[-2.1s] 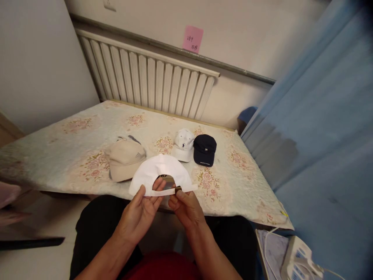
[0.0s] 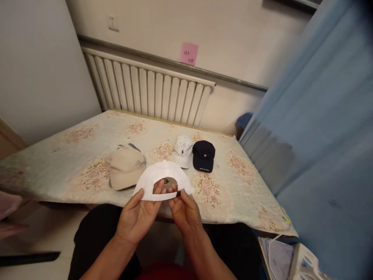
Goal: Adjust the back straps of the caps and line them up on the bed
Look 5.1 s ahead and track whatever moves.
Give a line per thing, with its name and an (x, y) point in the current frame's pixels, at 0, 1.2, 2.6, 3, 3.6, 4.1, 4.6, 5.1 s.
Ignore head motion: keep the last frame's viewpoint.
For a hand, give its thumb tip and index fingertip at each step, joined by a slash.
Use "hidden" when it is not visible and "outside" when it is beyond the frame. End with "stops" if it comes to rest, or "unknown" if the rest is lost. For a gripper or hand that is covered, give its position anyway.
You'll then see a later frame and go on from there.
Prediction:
white baseball cap with black CK logo: (164, 176) (174, 176) (184, 188) (188, 191) (187, 193) (185, 202) (184, 194) (193, 197)
left hand: (144, 189)/(150, 176) (142, 178)/(159, 169) (155, 189)/(169, 179) (158, 191)/(172, 180) (163, 192)/(182, 186) (193, 209)/(192, 188) (194, 206)/(196, 200) (200, 194)/(201, 188)
right hand: (181, 189)/(181, 183) (207, 182)/(195, 174) (212, 196)/(203, 187) (214, 201)/(207, 193) (212, 203)/(205, 197) (203, 194)/(196, 189) (203, 186)/(196, 181) (200, 186)/(197, 185)

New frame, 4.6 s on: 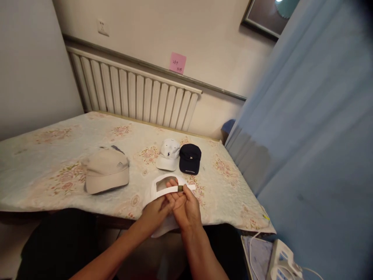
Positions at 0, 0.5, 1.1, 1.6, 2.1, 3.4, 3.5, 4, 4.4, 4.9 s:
white baseball cap with black CK logo: (164, 193) (173, 195) (175, 195) (174, 197) (170, 199) (171, 200) (171, 200) (182, 197) (182, 195) (186, 194)
left hand: (174, 205)/(177, 198) (180, 191)/(182, 186) (179, 192)/(180, 191) (177, 194)/(180, 190) (166, 200)/(160, 181) (159, 200)/(160, 187) (158, 200)/(159, 188) (168, 199)/(167, 187) (164, 206)/(167, 192) (167, 205)/(171, 192)
right hand: (184, 184)/(177, 180) (181, 184)/(178, 184) (188, 184)/(174, 179) (180, 188)/(177, 187) (185, 184)/(177, 181) (190, 183)/(181, 180) (190, 183)/(181, 180) (171, 193)/(170, 188) (182, 194)/(185, 189) (174, 193)/(173, 190)

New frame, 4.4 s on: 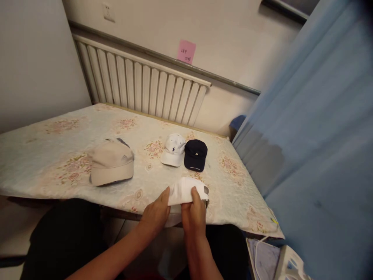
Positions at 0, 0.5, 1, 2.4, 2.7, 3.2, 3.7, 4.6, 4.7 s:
white baseball cap with black CK logo: (186, 193) (191, 192) (195, 189) (187, 185) (186, 185) (192, 189) (190, 191) stops
left hand: (167, 203)/(170, 189) (171, 203)/(175, 189) (166, 209)/(173, 199) (173, 206)/(181, 198) (179, 203)/(184, 196) (175, 217)/(184, 202) (170, 221)/(177, 204) stops
right hand: (187, 193)/(190, 188) (179, 191)/(177, 188) (194, 190)/(194, 187) (188, 193)/(182, 190) (178, 197)/(177, 190) (195, 194)/(194, 184) (197, 194)/(196, 183) unknown

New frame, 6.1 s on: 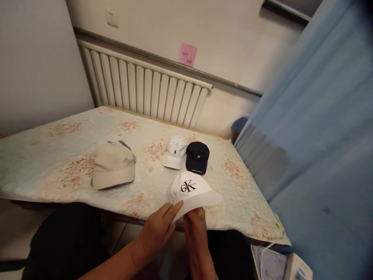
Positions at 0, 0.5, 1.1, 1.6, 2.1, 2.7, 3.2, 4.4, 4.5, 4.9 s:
white baseball cap with black CK logo: (192, 193) (189, 187) (195, 195) (189, 199) (186, 197) (185, 191) (184, 191) stops
left hand: (171, 219)/(183, 202) (181, 207)/(189, 192) (177, 211)/(183, 200) (163, 199)/(170, 204) (165, 200)/(170, 201) (161, 197)/(166, 194) (166, 198)/(168, 194) (164, 199)/(167, 194) stops
right hand: (185, 204)/(190, 188) (176, 209)/(179, 195) (193, 200)/(196, 193) (199, 199)/(204, 189) (201, 198)/(202, 189) (200, 197)/(200, 188) (200, 198)/(199, 188) (193, 202)/(191, 189) (192, 202)/(190, 189) (189, 203)/(187, 189)

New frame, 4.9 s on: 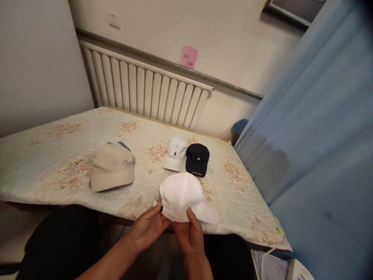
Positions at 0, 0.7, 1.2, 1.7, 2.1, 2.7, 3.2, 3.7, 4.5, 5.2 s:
left hand: (164, 203)/(167, 197) (162, 201)/(165, 196) (163, 201)/(166, 193) (169, 205)/(174, 198) (166, 202)/(169, 195) (173, 208)/(184, 202) (171, 201)/(175, 195) (171, 202)/(176, 195) (168, 196)/(171, 189) (173, 200)/(177, 193)
right hand: (190, 206)/(187, 193) (194, 203)/(192, 191) (200, 202)/(197, 191) (196, 202)/(192, 191) (197, 202)/(197, 190) (193, 202)/(193, 190) (190, 204)/(197, 192) (188, 205)/(196, 196) (189, 203)/(191, 191) (186, 204)/(190, 195)

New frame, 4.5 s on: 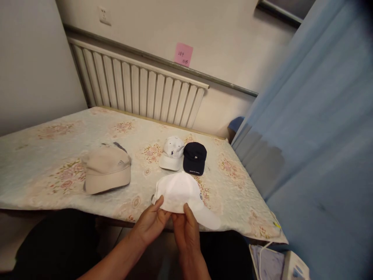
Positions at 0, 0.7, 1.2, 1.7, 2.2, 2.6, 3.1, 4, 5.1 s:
left hand: (165, 196)/(168, 189) (171, 200)/(174, 193) (166, 197)/(167, 188) (167, 198)/(169, 190) (159, 197)/(164, 189) (160, 197)/(163, 189) (160, 198)/(163, 192) (160, 198)/(164, 191) (175, 199)/(182, 191)
right hand: (186, 202)/(188, 190) (183, 204)/(187, 194) (186, 203)/(187, 192) (188, 199)/(189, 190) (192, 199)/(194, 188) (197, 197)/(199, 187) (195, 198)/(196, 187) (189, 202)/(193, 189) (191, 199)/(188, 189)

